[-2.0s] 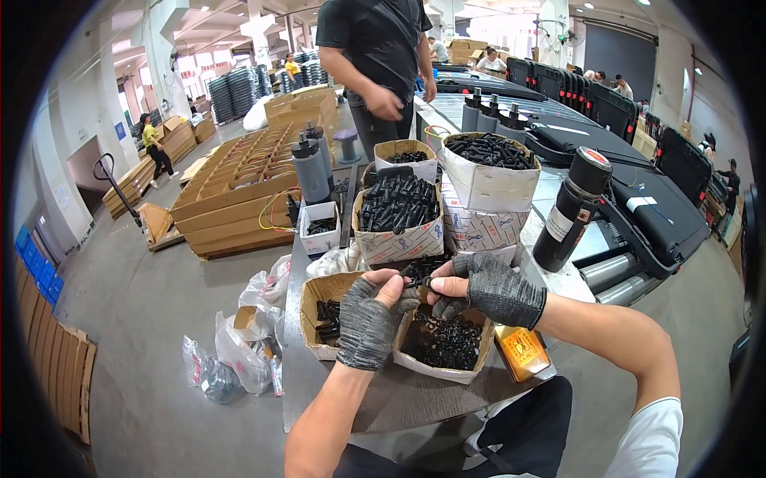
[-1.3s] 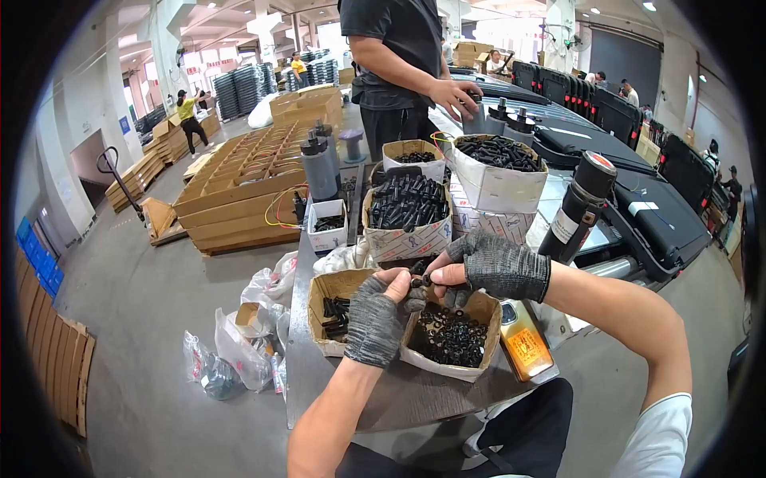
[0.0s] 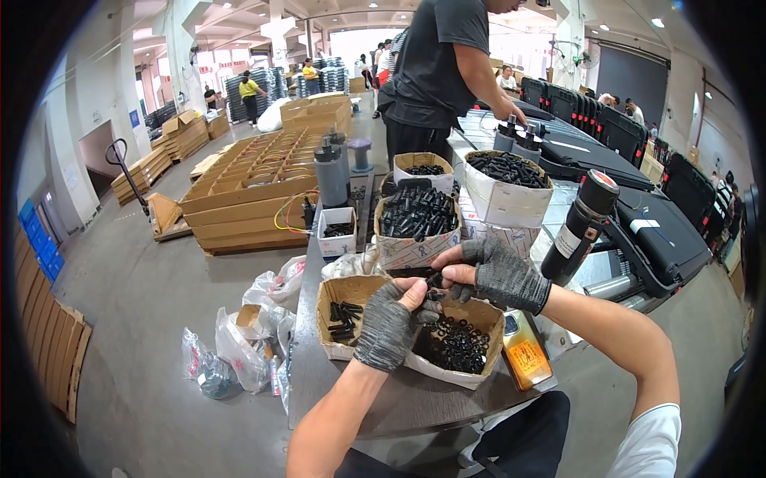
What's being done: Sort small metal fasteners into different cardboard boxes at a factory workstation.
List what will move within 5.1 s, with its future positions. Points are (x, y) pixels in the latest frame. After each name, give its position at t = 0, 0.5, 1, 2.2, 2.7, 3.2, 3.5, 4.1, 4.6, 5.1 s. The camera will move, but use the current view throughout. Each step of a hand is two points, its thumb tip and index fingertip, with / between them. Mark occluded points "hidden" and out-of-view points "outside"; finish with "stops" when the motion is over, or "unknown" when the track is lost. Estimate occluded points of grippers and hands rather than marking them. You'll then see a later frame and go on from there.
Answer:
left hand: (419, 282)/(424, 284) (420, 282)/(426, 286) (412, 279)/(417, 278) (434, 290)/(422, 266) (456, 310)/(458, 296) (449, 309)/(454, 298) (352, 282)/(350, 272) (352, 321)/(353, 310) (365, 330)/(355, 320) (361, 315)/(363, 310)
right hand: (448, 270)/(440, 267) (439, 272)/(434, 272) (441, 271)/(432, 266) (436, 268)/(431, 261) (401, 188)/(394, 183) (403, 190)/(398, 189) (426, 195)/(424, 188) (513, 359)/(515, 351) (515, 367)/(507, 357) (509, 367)/(496, 358)

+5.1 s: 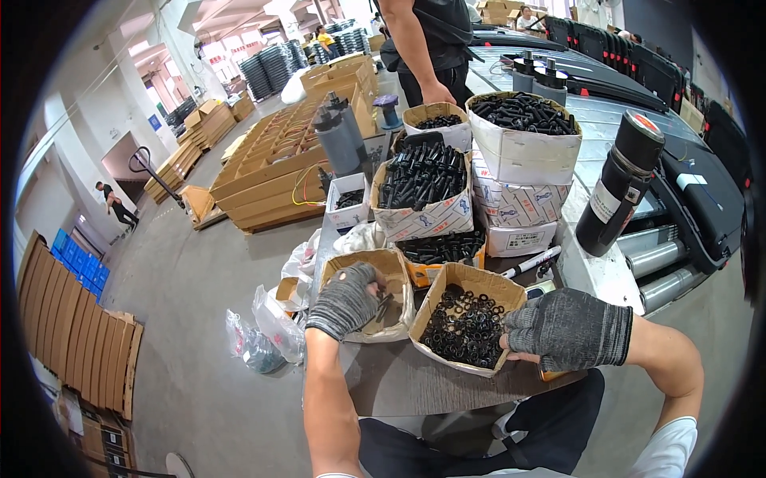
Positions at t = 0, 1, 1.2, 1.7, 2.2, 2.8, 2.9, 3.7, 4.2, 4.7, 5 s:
bunch of black bolts: hidden (373, 267) (374, 264) (388, 274) (400, 282) (424, 287) (429, 287) (438, 274) (442, 269) (453, 272) (452, 274)
handful of black washers: hidden hidden hidden hidden hidden (475, 298) (477, 295) (466, 278) (456, 271) (466, 261) (458, 262)
left hand: (375, 291)/(378, 284) (375, 273)/(369, 265) (379, 270)/(377, 255) (396, 280)/(390, 264) (408, 290)/(409, 271) (432, 294)/(436, 278) (437, 294)/(439, 278) (443, 282)/(441, 267) (433, 271)/(437, 263) (440, 273)/(445, 265) (443, 274)/(446, 269)
right hand: (527, 358)/(513, 347) (507, 317)/(476, 302) (494, 328)/(466, 314) (466, 328)/(454, 320) (478, 303)/(463, 306) (489, 298)/(465, 289) (488, 299)/(466, 289) (481, 281)/(464, 273) (466, 270)/(452, 258) (472, 253)/(464, 244) (465, 254)/(459, 246)

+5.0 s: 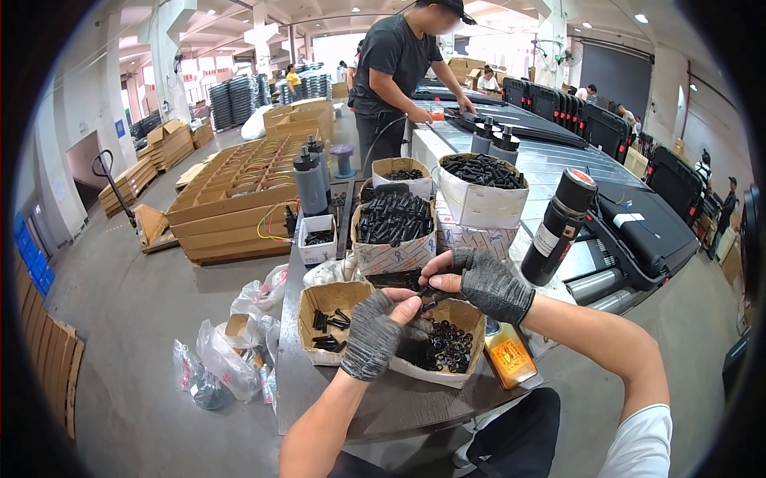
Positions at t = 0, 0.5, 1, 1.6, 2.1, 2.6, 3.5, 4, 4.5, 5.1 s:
bunch of black bolts: (421, 299) (419, 291) (406, 292) (424, 298) (418, 297) (412, 287) (395, 288) (403, 285) (407, 269) (474, 271)
left hand: (414, 299)/(414, 297) (410, 295)/(414, 294) (395, 292)/(401, 293) (412, 298)/(413, 296) (409, 296)/(411, 295) (397, 289)/(397, 287) (379, 278)/(381, 278) (382, 279)/(384, 279) (404, 288)/(395, 267) (432, 314)/(432, 303)
right hand: (434, 281)/(427, 276) (424, 284)/(416, 280) (424, 281)/(414, 275) (428, 284)/(414, 283) (422, 284)/(417, 279) (424, 273)/(420, 265) (402, 264)/(401, 256) (417, 297)/(415, 266) (405, 280)/(403, 270) (480, 271)/(473, 265)

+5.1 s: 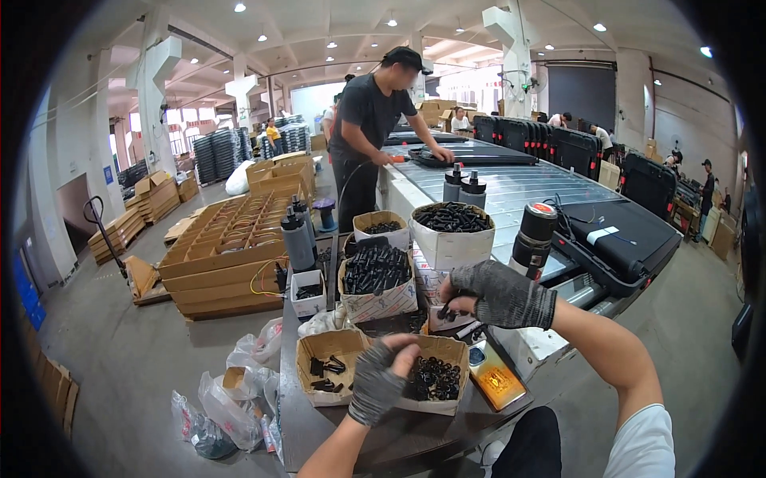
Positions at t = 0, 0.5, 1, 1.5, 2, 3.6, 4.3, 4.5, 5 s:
left hand: (417, 351)/(417, 341) (441, 380)/(445, 360) (390, 435)/(391, 421) (340, 445)/(339, 430) (469, 429)/(460, 424) (700, 297)/(696, 299) (702, 318)/(700, 320) (736, 288)/(736, 289) unknown
right hand: (456, 309)/(449, 304) (428, 262)/(411, 255) (402, 264)/(396, 264) (402, 256)/(398, 253) (521, 444)/(519, 444) unknown

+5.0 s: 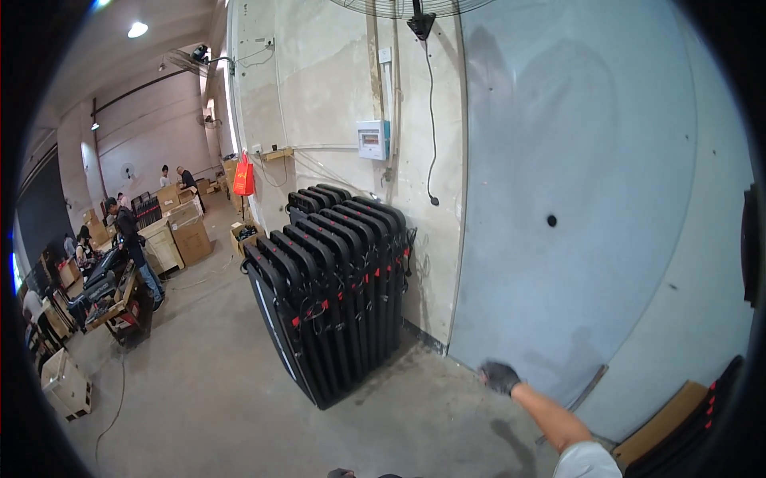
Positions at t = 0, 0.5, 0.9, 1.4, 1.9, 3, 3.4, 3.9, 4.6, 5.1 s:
black fan power plug with cord: (434, 201) (421, 195) (428, 204) (396, 79) (388, 51) (383, 46) (384, 51) hidden hidden hidden
left hand: (351, 471)/(354, 474) (369, 373)/(369, 373) (391, 283)/(392, 283) (339, 234)/(340, 231) (336, 233)/(336, 229) (331, 240)/(332, 241) (336, 229)/(336, 225) (344, 245)/(340, 234) outside outside
right hand: (484, 378)/(484, 375) (426, 211)/(419, 209) (430, 212)/(431, 208) (391, 85)/(392, 76) (384, 55)/(385, 49) (382, 50)/(383, 45) (381, 60)/(384, 56) (303, 208)/(305, 206) (359, 419)/(361, 417) outside

